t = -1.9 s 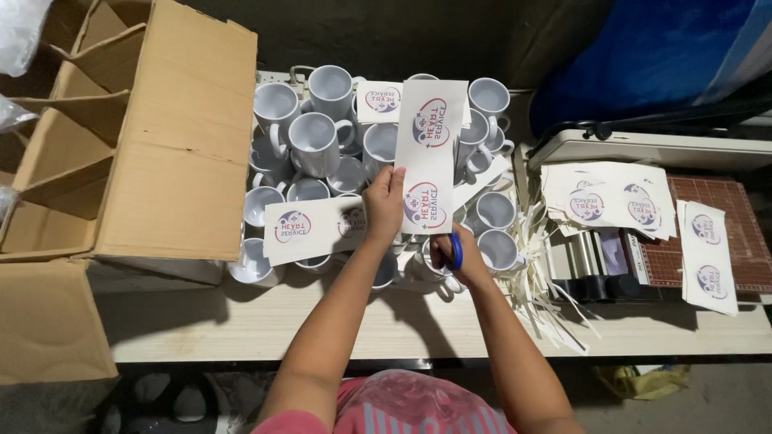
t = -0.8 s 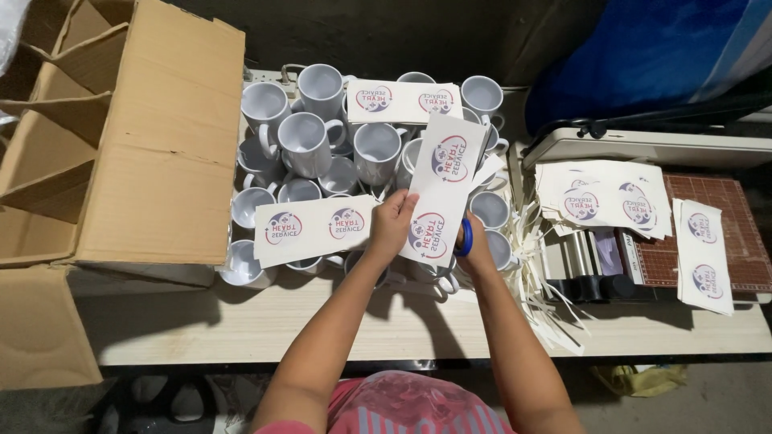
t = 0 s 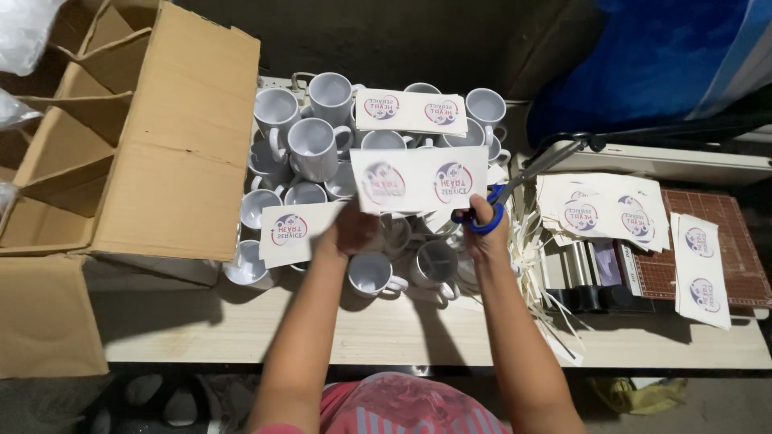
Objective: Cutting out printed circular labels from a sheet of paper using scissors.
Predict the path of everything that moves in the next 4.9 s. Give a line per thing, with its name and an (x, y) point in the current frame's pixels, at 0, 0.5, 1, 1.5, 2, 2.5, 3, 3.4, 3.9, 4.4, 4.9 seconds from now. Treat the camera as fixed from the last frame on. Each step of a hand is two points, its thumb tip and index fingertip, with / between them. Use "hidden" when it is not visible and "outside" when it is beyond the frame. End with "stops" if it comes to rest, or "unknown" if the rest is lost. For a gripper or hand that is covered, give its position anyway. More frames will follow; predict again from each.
blue-handled scissors: (502, 197) (449, 226) (438, 229) (437, 230) (445, 223) (452, 226) (476, 210) (466, 211) (425, 240) (427, 238) (434, 233)
paper sheet with two round logos: (419, 180) (373, 159) (381, 168) (384, 168) (394, 177) (402, 184) (420, 198) (436, 160) (398, 127) (402, 133) (415, 146)
left hand: (369, 191)/(388, 189) (396, 173)/(401, 182) (402, 180)/(404, 212) (403, 179)/(407, 207) (409, 190)/(408, 221) (417, 202)/(415, 228) (406, 220)/(398, 223) (402, 177)/(404, 183) (376, 163)/(382, 169) (377, 167)/(381, 171) (391, 184)/(399, 183)
right hand: (474, 197)/(471, 194) (446, 250)/(432, 236) (440, 257)/(426, 252) (425, 249)/(430, 258) (442, 246)/(433, 247) (445, 238)/(436, 242) (447, 235)/(449, 232) (436, 236)/(442, 230) (432, 275)/(415, 266) (418, 267)/(422, 271) (420, 252)/(424, 257)

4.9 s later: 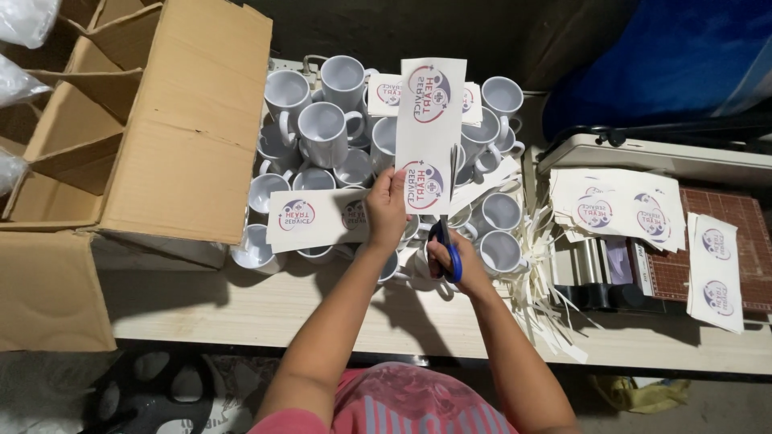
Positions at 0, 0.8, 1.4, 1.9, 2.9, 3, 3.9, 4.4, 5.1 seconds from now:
blue-handled scissors: (444, 224) (458, 245) (464, 241) (468, 225) (540, 184) (537, 179) (503, 82) (516, 95) (452, 198)
paper sheet with two round logos: (428, 135) (445, 160) (452, 173) (451, 176) (446, 187) (444, 179) (442, 94) (445, 91) (430, 94)
left hand: (402, 173)/(410, 172) (417, 191)/(423, 186) (424, 198)/(432, 195) (424, 201)/(431, 196) (397, 198)/(399, 195) (392, 189)/(396, 188) (398, 103)/(392, 84) (415, 116)/(412, 105) (382, 223)/(370, 189)
right hand: (429, 243)/(432, 249) (437, 232)/(437, 236) (447, 223)/(440, 222) (453, 206)/(445, 200) (504, 196)/(511, 197) (501, 193)/(508, 194) (494, 107)/(504, 100) (493, 109)/(510, 113) (432, 211)/(444, 214)

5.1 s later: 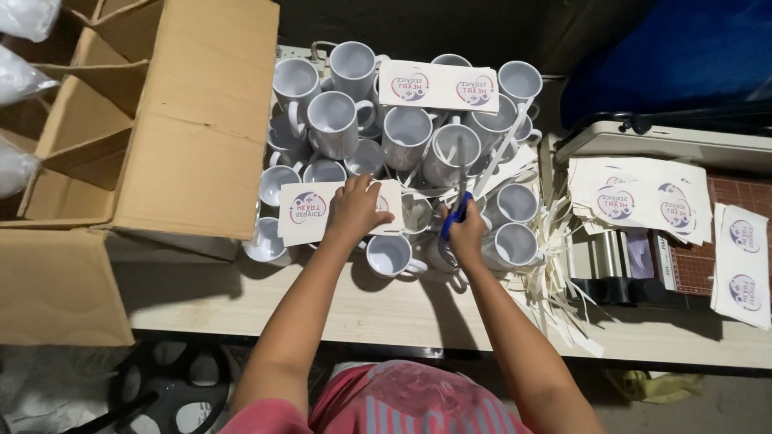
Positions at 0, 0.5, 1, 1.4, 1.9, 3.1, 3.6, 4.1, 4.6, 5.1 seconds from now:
blue-handled scissors: (462, 193) (414, 186) (416, 185) (409, 183) (412, 183) (417, 187) (421, 184) (437, 182) (481, 171) (525, 153)
paper sheet with two round logos: (330, 210) (330, 210) (330, 210) (330, 210) (330, 210) (330, 210) (349, 210) (366, 198) (395, 176) (434, 141)
left hand: (390, 220)/(377, 185) (378, 231)/(374, 193) (443, 234)/(457, 211) (337, 200)/(319, 183) (322, 213)/(285, 192) (302, 200)/(291, 183) (297, 191)/(295, 188) (312, 185)/(326, 168) (325, 146)/(327, 135) (408, 171)/(404, 164)
right hand: (441, 207)/(454, 210) (403, 206)/(411, 195) (405, 206)/(414, 201) (411, 206)/(415, 198) (405, 204)/(413, 195) (406, 211)/(416, 204) (408, 208)/(419, 205) (414, 202)/(427, 188) (454, 183)/(464, 181) (493, 165)/(503, 164)

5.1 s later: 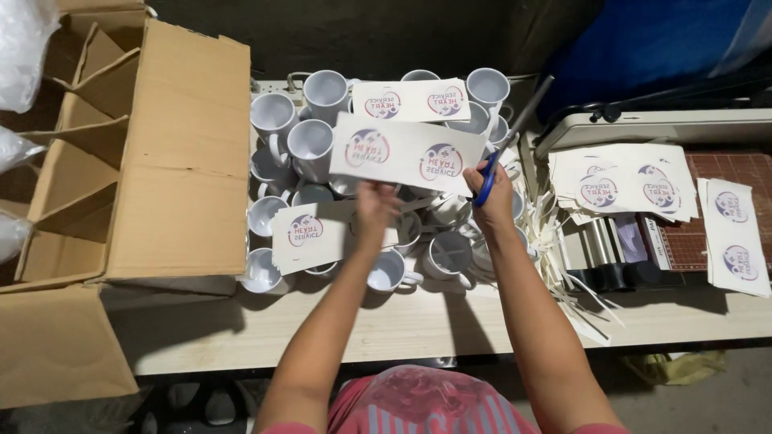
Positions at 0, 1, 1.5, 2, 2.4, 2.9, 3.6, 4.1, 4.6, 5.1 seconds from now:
blue-handled scissors: (497, 154) (462, 208) (467, 202) (473, 215) (480, 211) (479, 200) (448, 240) (447, 239) (454, 228) (473, 243)
paper sheet with two round logos: (407, 154) (392, 150) (407, 155) (415, 168) (406, 174) (409, 166) (409, 131) (411, 135) (427, 147) (439, 161)
left hand: (386, 186)/(383, 180) (425, 152)/(433, 161) (436, 163)/(443, 176) (444, 182)/(448, 194) (434, 190)/(434, 201) (402, 168)/(403, 169) (399, 129)/(394, 146) (399, 132)/(392, 157) (417, 143)/(408, 167) (429, 156)/(424, 176)
right hand: (468, 170)/(477, 167) (464, 234)/(452, 234) (466, 225)/(454, 227) (466, 225)/(456, 231) (473, 225)/(461, 235) (455, 223)/(462, 219) (456, 274)/(442, 268) (442, 266)/(444, 271) (440, 247)/(445, 257) (447, 235)/(449, 238)

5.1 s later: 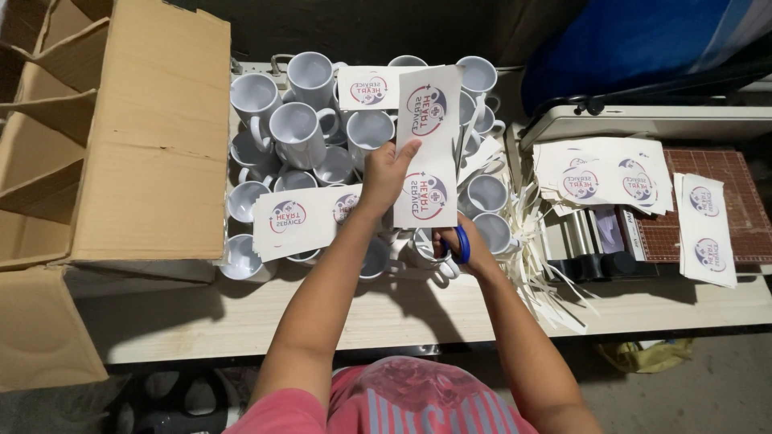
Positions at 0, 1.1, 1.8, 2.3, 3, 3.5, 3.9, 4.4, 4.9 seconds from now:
blue-handled scissors: (458, 231) (470, 221) (470, 227) (507, 164) (504, 177) (481, 205) (470, 205) (468, 192) (473, 206)
paper sheet with two round logos: (427, 148) (443, 173) (444, 191) (431, 228) (411, 155) (404, 153) (396, 153) (401, 159) (409, 153)
left hand: (417, 142)/(412, 162) (437, 167)/(436, 175) (442, 185)/(435, 199) (431, 220)/(428, 222) (437, 169)/(440, 174) (431, 161)/(437, 169) (425, 160)/(432, 166) (426, 167)/(429, 181) (420, 174)/(419, 184)
right hand: (434, 224)/(435, 227) (455, 210)/(448, 201) (453, 214)/(449, 204) (485, 189)/(483, 189) (492, 192)/(486, 192) (495, 235)/(467, 230) (466, 228)/(464, 235) (468, 212)/(457, 219) (477, 210)/(455, 219)

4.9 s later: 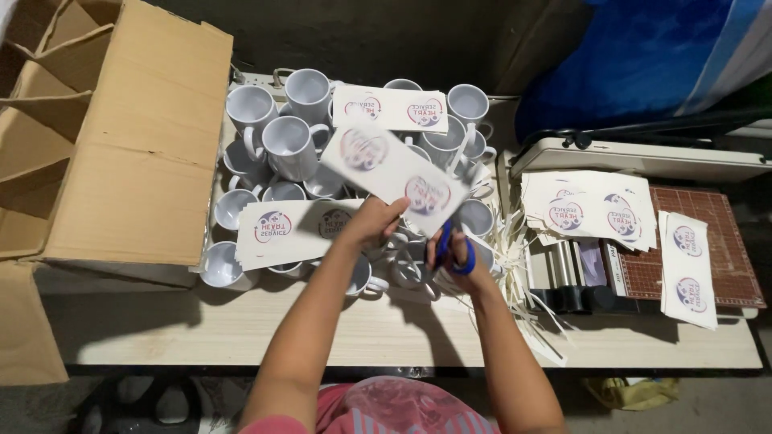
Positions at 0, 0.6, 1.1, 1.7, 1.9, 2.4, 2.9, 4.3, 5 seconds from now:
blue-handled scissors: (454, 229) (440, 238) (433, 240) (430, 239) (433, 231) (431, 234) (438, 239) (455, 236) (458, 237)
paper sheet with two round logos: (393, 174) (397, 123) (408, 124) (406, 131) (413, 140) (406, 143) (414, 158) (427, 187) (431, 199)
left hand: (403, 194)/(402, 204) (388, 145)/(387, 161) (398, 145)/(390, 157) (396, 148)/(387, 162) (400, 155)/(386, 174) (394, 160)/(388, 181) (403, 174)/(392, 196) (416, 202)/(415, 213) (420, 210)/(419, 220)
right hand: (457, 233)/(436, 241) (441, 265)/(426, 253) (440, 274)/(422, 267) (424, 265)/(424, 269) (435, 260)/(423, 259) (419, 253)/(422, 259) (424, 245)/(426, 251) (435, 222)/(428, 212) (440, 222)/(436, 214)

